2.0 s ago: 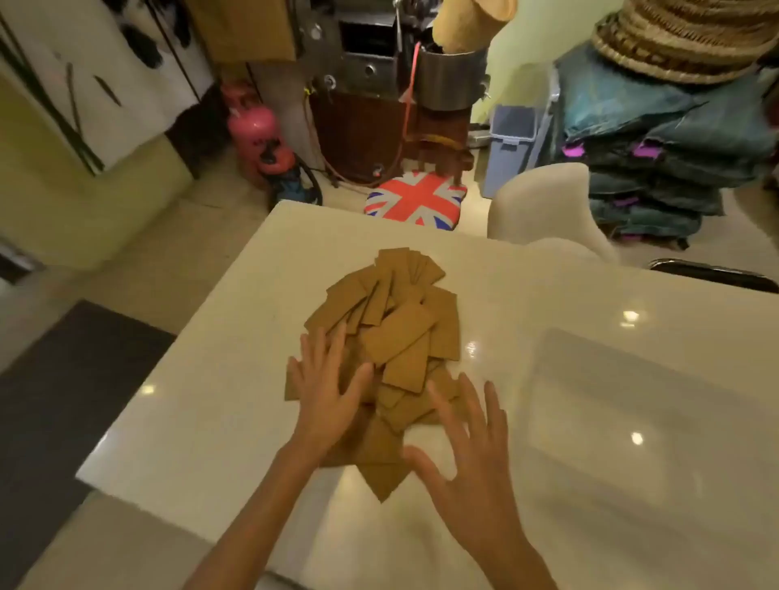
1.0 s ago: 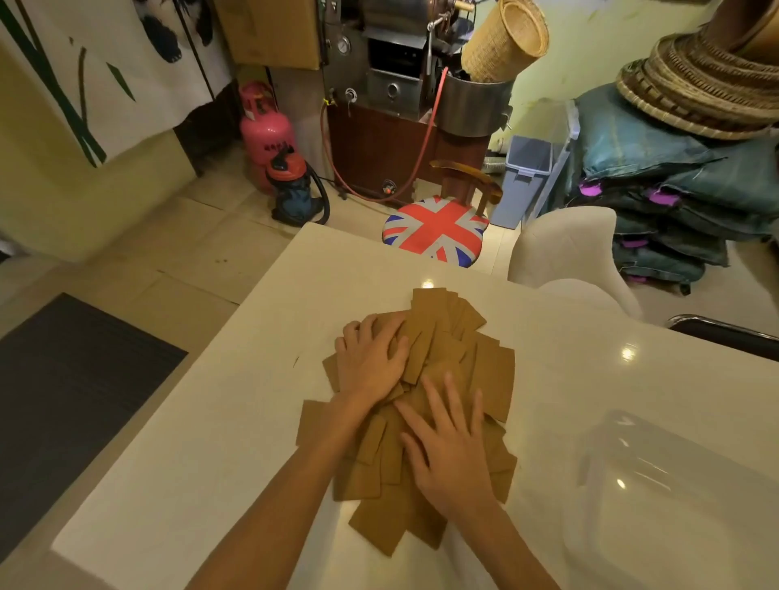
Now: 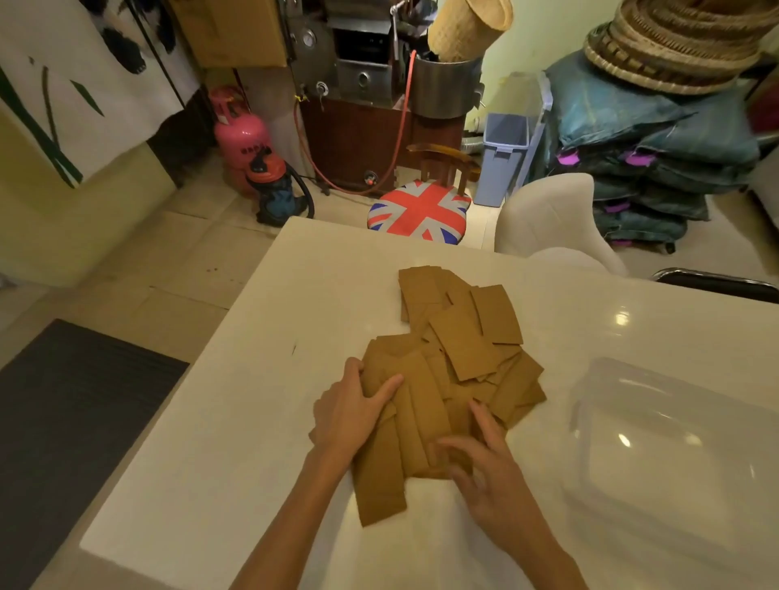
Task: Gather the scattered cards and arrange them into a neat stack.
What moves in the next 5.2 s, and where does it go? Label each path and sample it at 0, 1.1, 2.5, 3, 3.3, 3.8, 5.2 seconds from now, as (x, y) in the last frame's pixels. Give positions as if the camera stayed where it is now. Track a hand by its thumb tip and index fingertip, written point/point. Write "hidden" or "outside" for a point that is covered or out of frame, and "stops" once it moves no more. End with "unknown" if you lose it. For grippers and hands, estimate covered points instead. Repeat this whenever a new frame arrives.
stack of brown cardboard cards: (399, 420) (417, 419) (397, 432) (390, 429) (387, 432) (407, 444) (595, 584)
left hand: (400, 373)/(366, 373) (407, 373)/(387, 374) (411, 428)/(363, 364) (401, 456)/(365, 388) (400, 450)/(376, 386) (417, 463)/(394, 407) outside/(573, 538)
right hand: (447, 461)/(434, 444) (420, 436)/(478, 382) (405, 450)/(432, 398) (407, 458)/(419, 431) (407, 454)/(414, 426) (413, 475)/(444, 426) outside/(665, 583)

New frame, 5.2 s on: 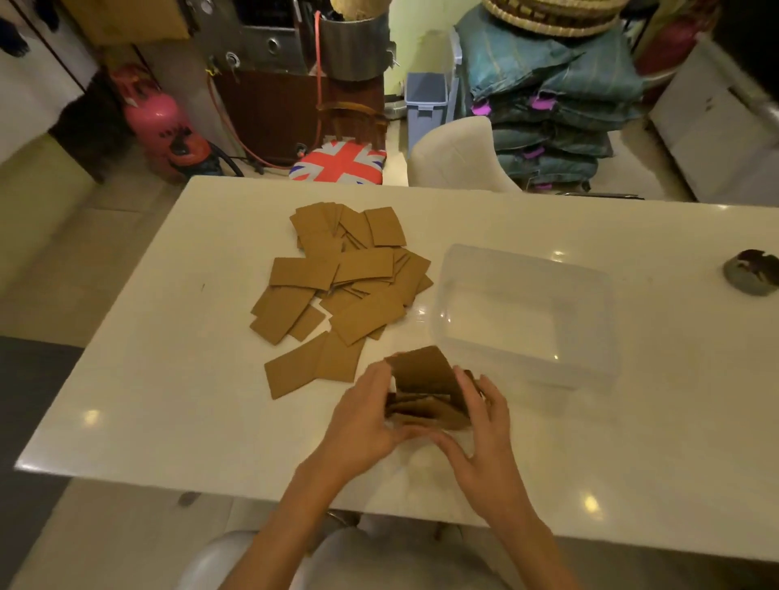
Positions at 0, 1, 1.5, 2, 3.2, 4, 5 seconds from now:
stack of brown cardboard cards: (426, 392) (442, 409) (438, 423) (449, 410) (440, 409) stops
left hand: (437, 421)/(416, 369) (447, 422)/(443, 396) (438, 434)/(430, 404) (439, 421)/(432, 401) (440, 423)/(421, 375) (414, 375)/(416, 355) (405, 365)/(418, 365)
right hand: (434, 425)/(460, 370) (486, 411)/(495, 377) (507, 397)/(487, 379) (434, 402)/(444, 370) (464, 392)/(484, 375) (485, 392)/(483, 368) (450, 398)/(462, 376)

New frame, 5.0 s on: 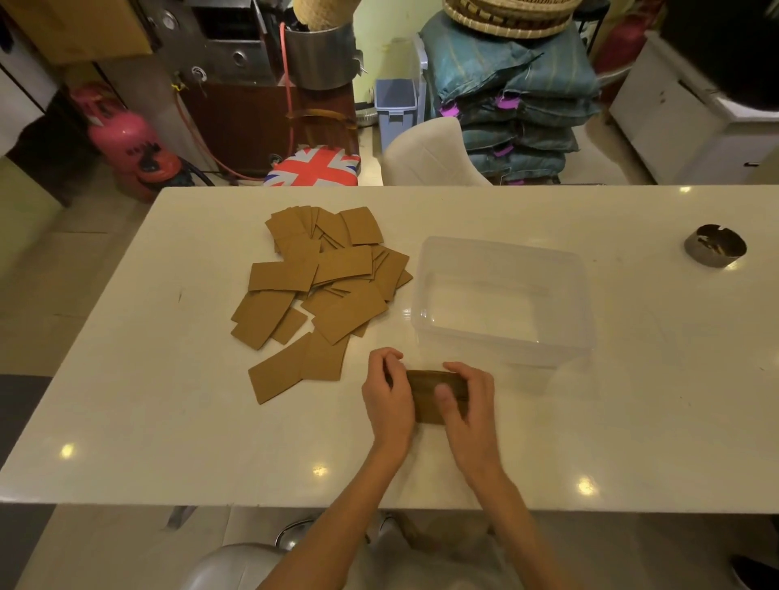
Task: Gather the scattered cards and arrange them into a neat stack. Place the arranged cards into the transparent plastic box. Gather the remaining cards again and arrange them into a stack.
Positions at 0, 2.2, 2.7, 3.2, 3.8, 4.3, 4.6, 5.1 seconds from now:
stack of brown cardboard cards: (430, 397) hidden (481, 279) (459, 287) (467, 283) (468, 281) (459, 285) (459, 285)
loose pile of brown cardboard cards: (335, 252) (335, 252) (335, 252) (335, 252) (335, 252) (335, 252) (335, 252) (327, 237)

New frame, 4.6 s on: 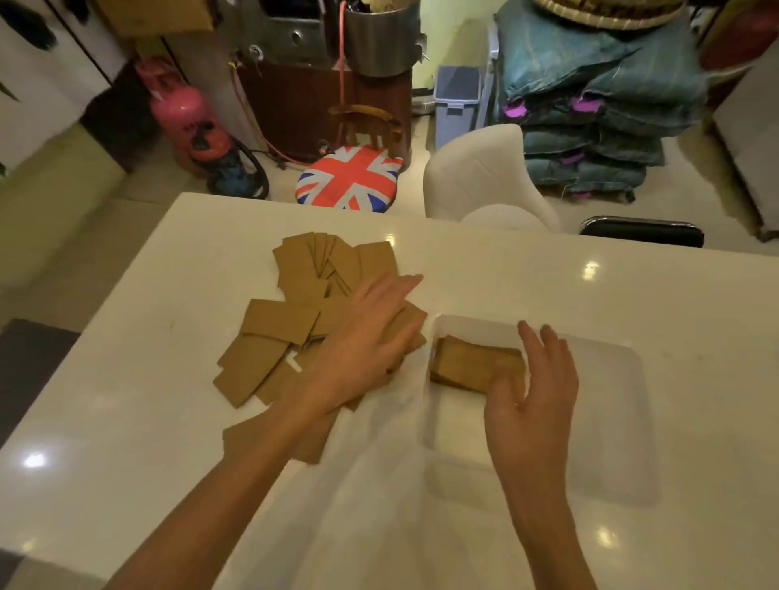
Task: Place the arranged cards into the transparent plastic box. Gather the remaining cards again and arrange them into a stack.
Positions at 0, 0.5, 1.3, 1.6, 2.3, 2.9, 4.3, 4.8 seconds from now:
stack of brown cardboard cards: (278, 383) (302, 375) (305, 437) (312, 439) (305, 446) (310, 416) (333, 462) (330, 456)
loose pile of brown cardboard cards: (335, 282) (327, 282) (308, 333) stops
left hand: (421, 317)/(415, 275) (276, 340)/(272, 321) (255, 389)/(258, 373) (273, 433)/(268, 407) (294, 465)/(270, 385) (278, 452)/(289, 386) (320, 497)/(329, 443) (318, 496)/(321, 445)
right hand: (506, 370)/(523, 323) (298, 328)/(327, 282) (322, 430)/(351, 400) (301, 450)/(344, 419) (339, 471)/(343, 424) (316, 489)/(367, 428) (311, 516)/(340, 444) (321, 512)/(293, 462)

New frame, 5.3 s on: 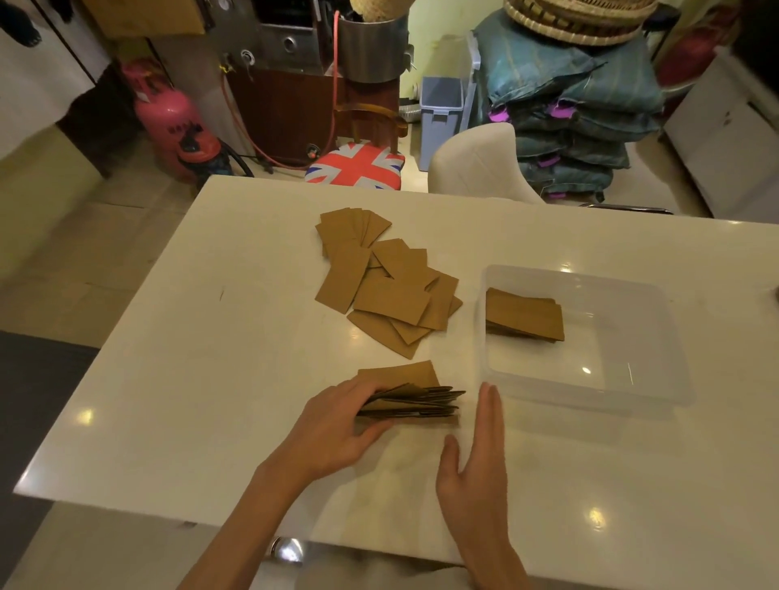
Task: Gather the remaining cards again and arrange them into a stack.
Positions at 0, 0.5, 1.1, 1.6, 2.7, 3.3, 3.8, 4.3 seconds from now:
stack of brown cardboard cards: (408, 399) (403, 400) (392, 401) (396, 385) (394, 419) (403, 411) (407, 400) (377, 397)
left hand: (396, 420)/(400, 384) (388, 424)/(392, 395) (381, 421)/(366, 375) (397, 406)/(384, 368) (356, 390)/(332, 355) (364, 375)/(348, 337) (381, 365)/(374, 339) (337, 354)/(354, 354)
right hand: (450, 434)/(485, 381) (389, 450)/(370, 383) (385, 451)/(367, 388) (406, 408)/(413, 345) (432, 386)/(422, 367) (442, 384)/(458, 352) (442, 368)/(452, 346) (387, 386)/(386, 367)

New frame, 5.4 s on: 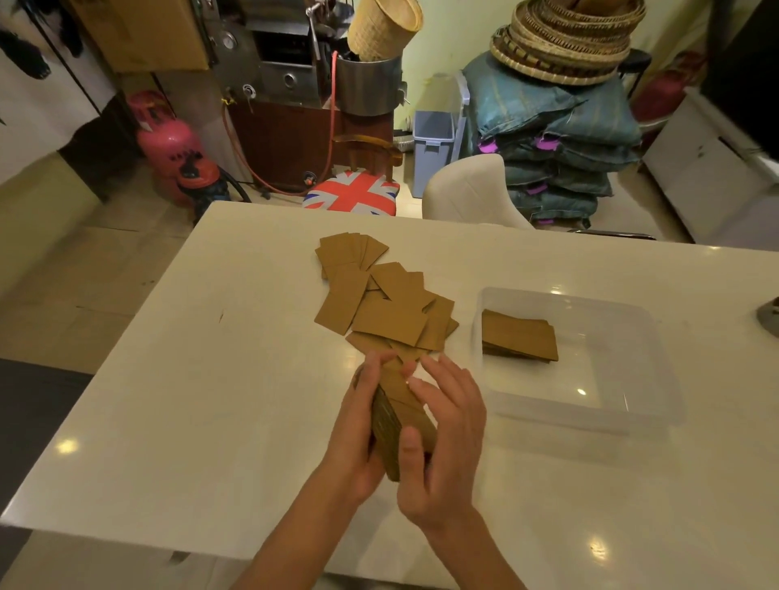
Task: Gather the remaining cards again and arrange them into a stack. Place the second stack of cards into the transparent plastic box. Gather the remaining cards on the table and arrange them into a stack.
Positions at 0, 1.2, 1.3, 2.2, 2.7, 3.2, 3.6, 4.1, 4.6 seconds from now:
stack of brown cardboard cards: (398, 416) (563, 314) (544, 305) (528, 313) (529, 311) (530, 307) (528, 313) (530, 310) (513, 301)
left hand: (376, 355)/(407, 358) (532, 327)/(514, 259) (526, 338)/(513, 267) (478, 343)/(504, 300) (482, 337)/(510, 285) (484, 332)/(513, 276) (482, 336)/(512, 279) (518, 331)/(514, 269) (338, 302)/(351, 291)
right hand: (415, 414)/(412, 374) (570, 327)/(583, 317) (550, 327)/(566, 314) (524, 361)/(554, 316) (526, 347)/(537, 323) (554, 298)/(542, 306) (562, 302)/(549, 316) (586, 294)/(576, 309) (450, 342)/(430, 327)

